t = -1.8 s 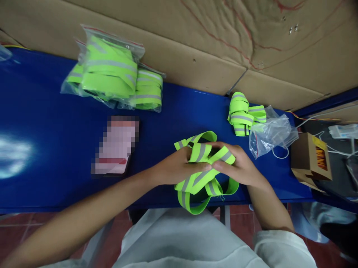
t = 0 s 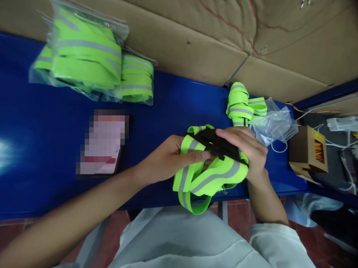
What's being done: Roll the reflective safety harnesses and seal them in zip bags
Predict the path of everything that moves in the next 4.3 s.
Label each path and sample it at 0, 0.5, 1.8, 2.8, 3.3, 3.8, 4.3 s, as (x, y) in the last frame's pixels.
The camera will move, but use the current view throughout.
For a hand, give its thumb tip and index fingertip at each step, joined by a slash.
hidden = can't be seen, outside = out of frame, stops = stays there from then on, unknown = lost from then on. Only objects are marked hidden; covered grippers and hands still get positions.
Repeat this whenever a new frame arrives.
neon green reflective safety harness: (208, 165) (200, 154) (201, 168) (203, 167) (201, 167) (205, 166) (204, 166)
left hand: (214, 157)/(211, 159) (201, 130)/(199, 139) (213, 168)/(207, 170) (212, 175)/(210, 173) (208, 170)/(214, 160) (212, 177)/(213, 162) (214, 175)/(214, 168)
right hand: (222, 150)/(217, 132) (213, 148)/(209, 134) (206, 161)/(204, 153) (209, 142)/(208, 134) (197, 166)/(196, 138) (205, 154)/(203, 140) (209, 147)/(205, 140)

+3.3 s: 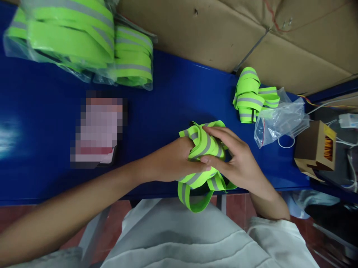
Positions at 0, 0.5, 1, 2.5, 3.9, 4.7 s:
neon green reflective safety harness: (204, 160) (208, 160) (207, 159) (208, 166) (216, 164) (206, 160)
left hand: (211, 163)/(219, 153) (216, 171)/(217, 155) (218, 170)/(217, 161) (209, 174)/(204, 172) (223, 190)/(222, 193) (218, 172)/(215, 166)
right hand: (200, 159)/(200, 129) (210, 146)/(207, 130) (214, 139)/(210, 131) (211, 152)/(204, 135) (221, 132)/(209, 121) (201, 159)/(198, 134)

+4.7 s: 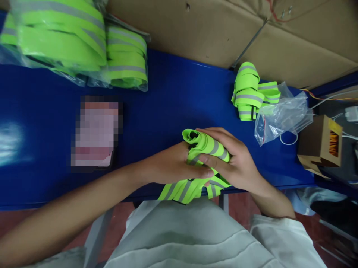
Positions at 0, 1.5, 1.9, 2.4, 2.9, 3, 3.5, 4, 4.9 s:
neon green reflective safety harness: (204, 161) (196, 165) (197, 165) (200, 163) (201, 154) (201, 154) (200, 161) (198, 154) (206, 147)
left hand: (216, 174)/(214, 167) (210, 172)/(205, 175) (209, 178)/(208, 169) (213, 186)/(211, 177) (204, 172)/(200, 169) (203, 170)/(199, 168) (212, 171)/(207, 169) (207, 168)/(202, 167) (211, 169)/(210, 164)
right hand: (199, 160)/(195, 135) (194, 181)/(190, 129) (198, 158)/(196, 128) (222, 135)/(210, 126) (227, 123)/(215, 127) (227, 121)/(211, 127) (218, 125)/(213, 114) (195, 156)/(199, 120) (215, 138)/(211, 120)

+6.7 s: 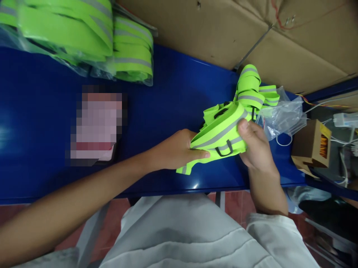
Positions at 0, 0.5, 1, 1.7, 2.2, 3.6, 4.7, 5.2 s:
neon green reflective safety harness: (220, 136) (221, 140) (217, 142) (216, 140) (213, 140) (207, 142) (218, 143) (224, 143)
left hand: (211, 157)/(206, 157) (215, 165)/(205, 165) (216, 166)/(202, 167) (219, 164)/(209, 165) (214, 161)/(212, 157) (220, 160)/(214, 156) (217, 165)/(206, 173) (220, 170)/(207, 171)
right hand: (241, 121)/(221, 115) (240, 116)/(216, 114) (235, 124)/(223, 113) (207, 154)/(211, 125) (207, 146)/(211, 127) (220, 129)/(207, 125) (256, 120)/(228, 132) (238, 138)/(218, 124)

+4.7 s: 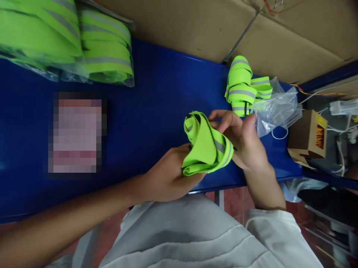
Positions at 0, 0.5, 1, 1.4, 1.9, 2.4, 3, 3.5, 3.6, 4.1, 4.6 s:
neon green reflective safety harness: (207, 144) (212, 144) (217, 129) (211, 130) (217, 128) (211, 139) (208, 150) (203, 141) (203, 141) (214, 132) (214, 121)
left hand: (208, 168)/(197, 176) (211, 173)/(196, 176) (201, 156)/(194, 160) (207, 158)/(205, 152) (190, 146)/(182, 150) (206, 163)/(194, 176) (210, 169)/(202, 179) (210, 160)/(202, 172) (210, 158)/(204, 170) (206, 157)/(201, 163) (200, 135)/(181, 124)
right hand: (243, 119)/(217, 132) (225, 140)/(206, 124) (239, 114)/(222, 100) (221, 116)/(218, 110) (227, 126)/(230, 104) (226, 110)/(204, 112) (214, 127)/(208, 115) (194, 165)/(194, 121) (193, 157)/(193, 126) (215, 140)/(207, 131) (209, 128)/(206, 120)

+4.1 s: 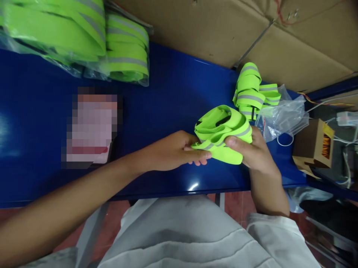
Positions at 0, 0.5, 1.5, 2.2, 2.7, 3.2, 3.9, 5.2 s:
neon green reflective safety harness: (223, 134) (223, 123) (213, 127) (215, 125) (205, 150) (208, 132) (210, 130) (202, 137)
left hand: (214, 157)/(208, 163) (209, 136)/(191, 125) (222, 155)/(215, 147) (211, 156)/(203, 143) (215, 162)/(218, 138) (211, 136)/(207, 115) (208, 126)/(200, 111) (206, 144)/(214, 112)
right hand: (225, 141)/(216, 132) (219, 129)/(216, 122) (221, 119)/(202, 119) (214, 128)/(209, 115) (201, 162)/(196, 146) (216, 139)/(220, 109) (238, 125)/(230, 108) (228, 138)/(213, 110)

